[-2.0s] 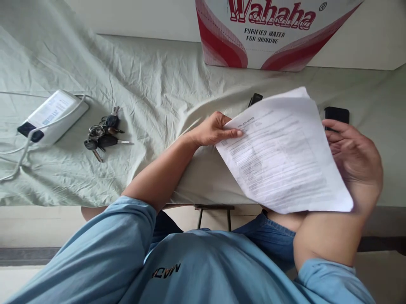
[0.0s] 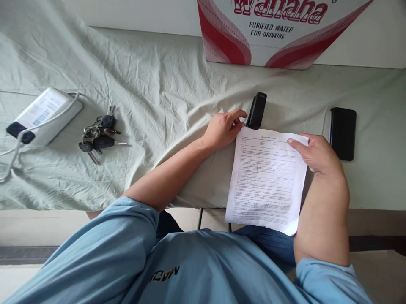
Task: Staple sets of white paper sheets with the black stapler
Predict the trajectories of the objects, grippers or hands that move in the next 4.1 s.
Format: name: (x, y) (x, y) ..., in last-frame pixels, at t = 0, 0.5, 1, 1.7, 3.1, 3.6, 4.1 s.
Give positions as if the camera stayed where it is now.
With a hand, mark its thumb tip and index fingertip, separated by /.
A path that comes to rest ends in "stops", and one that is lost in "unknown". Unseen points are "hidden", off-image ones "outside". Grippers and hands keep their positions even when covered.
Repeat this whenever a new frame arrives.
stack of white printed paper sheets: (267, 180) (266, 181) (265, 183) (264, 186) (265, 150) (257, 131) (262, 123)
black stapler: (256, 111) (256, 111) (257, 111) (254, 113) (236, 67) (223, 58) (223, 58)
left hand: (238, 125)/(245, 119) (236, 123)/(246, 118) (235, 125)/(256, 122) (250, 105)/(243, 109) (244, 43)/(231, 88) (247, 71)/(232, 78) (240, 46)/(232, 76)

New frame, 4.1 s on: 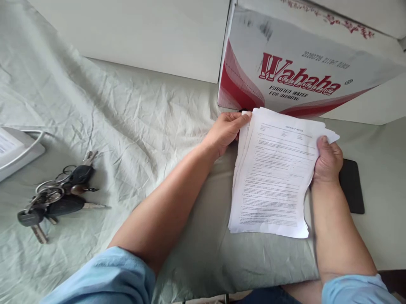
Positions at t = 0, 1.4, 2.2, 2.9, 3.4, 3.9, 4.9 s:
stack of white printed paper sheets: (276, 173) (277, 172) (320, 93) (320, 125) (300, 150) (279, 191) (292, 192)
black stapler: (243, 112) (243, 112) (243, 112) (243, 112) (243, 112) (243, 112) (254, 127)
left hand: (261, 104)/(248, 126) (276, 122)/(257, 132) (246, 100)/(239, 103) (264, 129)/(252, 130) (266, 132)/(241, 141) (258, 163)/(250, 160) (249, 120)/(259, 112)

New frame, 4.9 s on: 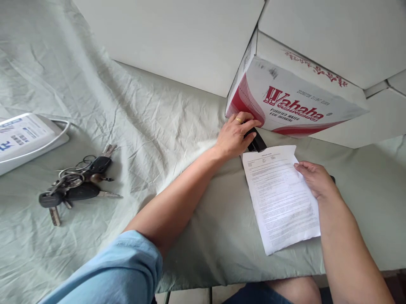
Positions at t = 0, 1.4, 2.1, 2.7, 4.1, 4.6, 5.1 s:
stack of white printed paper sheets: (281, 198) hidden (280, 210) (275, 219) (284, 201) (283, 217) (281, 228)
black stapler: (255, 139) (257, 147) (259, 147) (255, 145) (261, 141) (261, 141) (256, 141)
left hand: (250, 133)/(258, 127) (248, 160)/(267, 145) (256, 153)/(267, 152) (256, 148)/(261, 137) (277, 146)/(255, 152) (277, 133)/(262, 146) (279, 127)/(267, 156)

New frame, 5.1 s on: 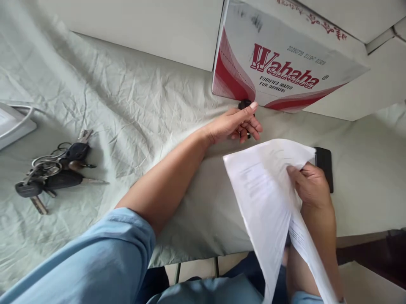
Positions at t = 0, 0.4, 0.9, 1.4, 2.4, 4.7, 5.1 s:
stack of white printed paper sheets: (276, 203) (264, 190) (312, 141) (293, 138) (263, 182) (265, 170) (274, 162)
black stapler: (245, 114) (243, 103) stops
left hand: (268, 94)/(259, 132) (258, 156)/(245, 154) (261, 130)/(253, 127) (257, 118)/(245, 122) (245, 150)/(242, 147) unknown
right hand: (294, 158)/(292, 155) (291, 164)/(294, 161) (309, 167)/(331, 147) (305, 173)/(312, 160) (281, 162)/(277, 164) (292, 158)/(295, 155) (305, 154)/(306, 154)

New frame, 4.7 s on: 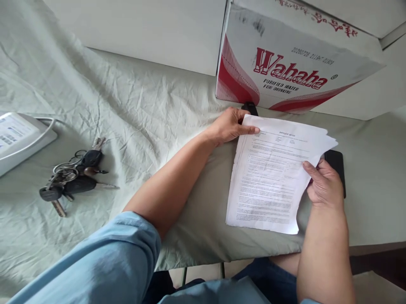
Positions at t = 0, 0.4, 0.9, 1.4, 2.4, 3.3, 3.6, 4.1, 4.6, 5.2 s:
stack of white printed paper sheets: (271, 173) (281, 165) (281, 162) (278, 161) (272, 161) (324, 126) (308, 142) (311, 138) (302, 132) (263, 190)
right hand: (300, 161)/(303, 158) (314, 157)/(315, 156) (315, 157)/(318, 155) (310, 154)/(313, 152) (313, 153)/(317, 157) (341, 174)/(361, 176) (320, 183)/(342, 163) unknown

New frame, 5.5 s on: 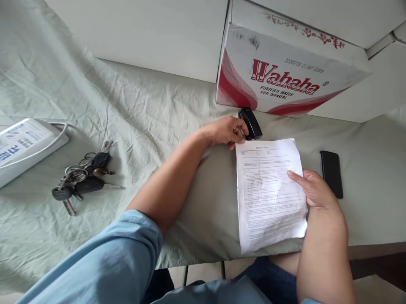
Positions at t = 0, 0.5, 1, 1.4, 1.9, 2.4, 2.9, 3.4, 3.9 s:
stack of white printed paper sheets: (271, 194) (273, 187) (273, 187) (270, 186) (281, 193) (277, 178) (275, 179) (277, 179) (272, 172)
left hand: (243, 146)/(246, 137) (242, 125)/(253, 114) (256, 137)/(260, 127) (250, 137)/(259, 127) (256, 120)/(250, 123) (263, 140)/(247, 138) (265, 136)/(252, 139) (269, 132)/(255, 139) (267, 133)/(254, 134)
right hand: (284, 172)/(283, 176) (284, 171)/(287, 173) (285, 171)/(287, 172) (285, 168)/(286, 172) (300, 172)/(297, 174) (300, 164)/(305, 160) (301, 163)/(306, 162) (312, 160)/(323, 163) (312, 162)/(315, 159)

